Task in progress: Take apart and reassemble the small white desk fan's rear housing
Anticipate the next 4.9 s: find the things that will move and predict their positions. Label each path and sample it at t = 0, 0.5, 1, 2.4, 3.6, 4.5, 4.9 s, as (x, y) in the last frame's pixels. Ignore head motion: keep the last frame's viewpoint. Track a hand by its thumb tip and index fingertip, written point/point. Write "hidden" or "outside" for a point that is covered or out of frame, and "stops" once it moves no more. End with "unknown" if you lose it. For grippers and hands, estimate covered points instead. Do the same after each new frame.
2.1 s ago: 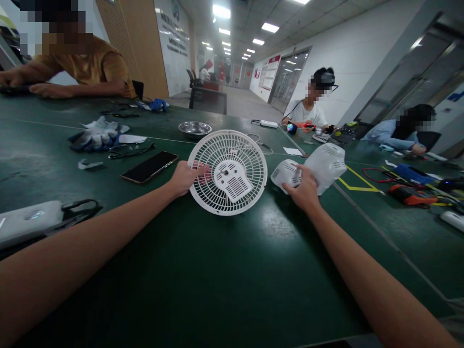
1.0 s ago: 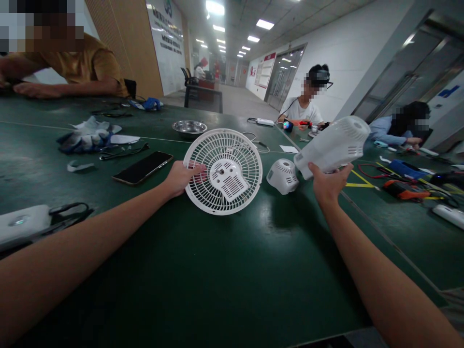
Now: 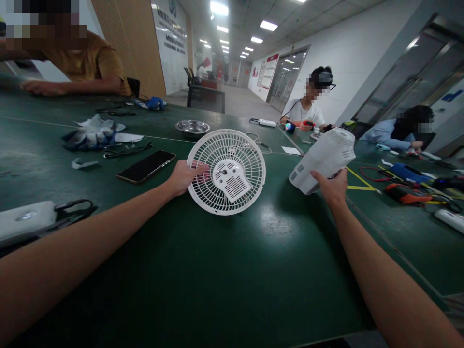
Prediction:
white round fan grille with motor: (227, 172) (226, 172) (227, 172) (232, 186) (228, 195) (229, 201) (226, 211)
small white vented motor cover: hidden hidden (295, 152) (275, 167) (269, 166) (248, 176) (244, 183)
large white plastic fan housing: (323, 160) (323, 160) (312, 165) stops
right hand: (311, 172)/(331, 167) (325, 163)/(346, 156) (292, 171)/(310, 159) (257, 187)/(260, 175) (284, 167)/(272, 171) (254, 194)/(261, 165) (250, 205)/(253, 169)

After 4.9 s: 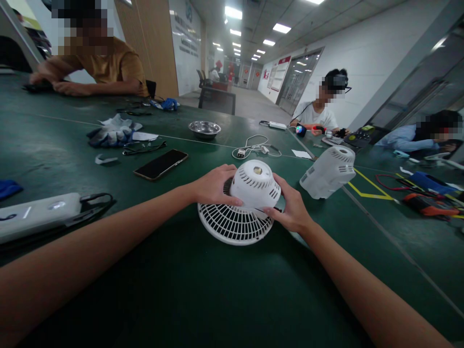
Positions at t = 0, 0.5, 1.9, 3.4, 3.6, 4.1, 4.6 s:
white round fan grille with motor: (236, 213) (236, 216) (236, 214) (241, 213) (242, 208) (243, 201) (248, 179)
small white vented motor cover: (256, 186) (258, 185) (256, 186) (254, 190) (258, 189) (263, 182) (276, 166)
left hand: (241, 202)/(247, 182) (243, 200)/(247, 185) (242, 207)/(247, 182) (241, 220)/(252, 168) (244, 206)/(250, 164) (225, 166)/(229, 172) unknown
right hand: (261, 208)/(265, 172) (265, 205)/(268, 173) (256, 209)/(265, 170) (259, 218)/(259, 174) (269, 210)/(269, 169) (270, 205)/(277, 168) (271, 187)/(273, 171)

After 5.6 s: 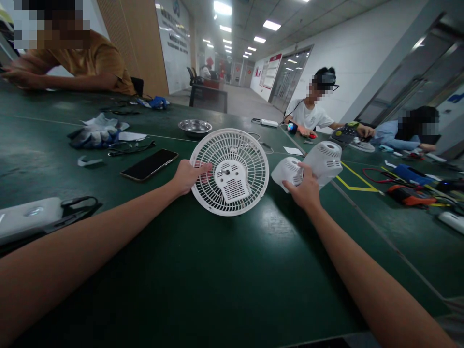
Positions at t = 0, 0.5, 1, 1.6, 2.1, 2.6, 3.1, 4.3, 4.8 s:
small white vented motor cover: (286, 174) (271, 171) stops
large white plastic fan housing: (323, 163) (321, 165) (323, 160) (299, 159) (321, 161) (322, 161) (333, 158) (320, 168) (320, 168)
right hand: (284, 182)/(298, 163) (311, 171)/(334, 157) (307, 173)/(327, 169) (290, 173)/(308, 166) (312, 172)/(332, 167) (326, 163)/(342, 159) (340, 164)/(358, 155) (280, 173)/(287, 172) (249, 185)/(238, 184)

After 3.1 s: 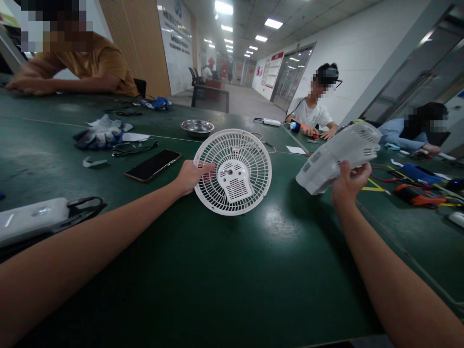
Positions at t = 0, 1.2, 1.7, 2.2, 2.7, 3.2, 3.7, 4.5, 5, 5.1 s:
white round fan grille with motor: (233, 172) (233, 172) (236, 174) (238, 182) (230, 195) (232, 197) (232, 201) (232, 213) (230, 221) (229, 221)
small white vented motor cover: (276, 171) (276, 171) (276, 171) (276, 171) (276, 171) (274, 174) (283, 175) (250, 187) (247, 196) (245, 196)
large white plastic fan housing: (338, 157) (324, 167) stops
left hand: (215, 166)/(213, 166) (215, 165)/(213, 166) (216, 162)/(215, 168) (207, 151)/(219, 164) (217, 166)/(221, 171) (218, 171)/(217, 171) (214, 174)/(215, 173) (229, 193)/(232, 171) (234, 211)/(233, 184) (233, 211)/(233, 184)
right hand: (345, 163)/(364, 154) (283, 173)/(291, 172) (253, 185)/(241, 184) (264, 182)/(273, 169) (246, 200)/(261, 175) (276, 178)/(290, 165) (290, 173)/(287, 172) (252, 203)/(264, 168) (252, 211)/(261, 171) (252, 211)/(261, 171)

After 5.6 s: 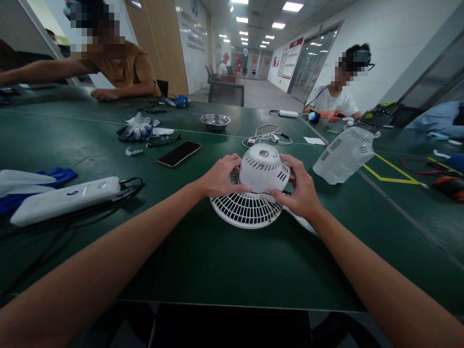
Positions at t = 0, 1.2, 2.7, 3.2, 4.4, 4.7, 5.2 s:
white round fan grille with motor: (246, 200) (246, 200) (249, 201) (250, 200) (251, 186) stops
small white vented motor cover: (264, 170) (265, 171) (262, 176) (263, 175) (269, 161) stops
left hand: (251, 191)/(249, 170) (253, 190)/(250, 174) (250, 214)/(256, 142) (253, 208)/(255, 144) (228, 160)/(230, 161) stops
right hand: (268, 191)/(277, 156) (267, 191)/(271, 155) (268, 201)/(269, 159) (260, 198)/(269, 157) (271, 185)/(280, 154) stops

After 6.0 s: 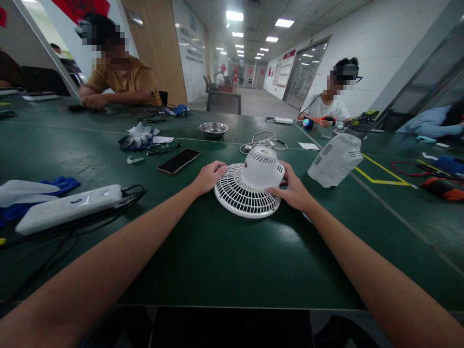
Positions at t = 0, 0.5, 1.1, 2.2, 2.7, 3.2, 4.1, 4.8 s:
white round fan grille with motor: (247, 190) (247, 191) (247, 190) (247, 191) (247, 191) (257, 162) (251, 173) (249, 173)
small white vented motor cover: (262, 167) (263, 168) (263, 167) (263, 168) (263, 167) (271, 166) (301, 164) (299, 171)
left hand: (226, 167)/(228, 167) (226, 167)/(228, 167) (226, 167)/(228, 167) (225, 166)/(227, 167) (226, 166)/(228, 167) (219, 152)/(229, 157) (233, 170)/(232, 170) (232, 171)/(231, 170)
right hand: (266, 189)/(274, 161) (266, 189)/(274, 161) (266, 189)/(274, 161) (266, 189)/(274, 160) (266, 189)/(274, 160) (276, 171)/(263, 168) (293, 172)/(312, 156) (320, 173)/(344, 168)

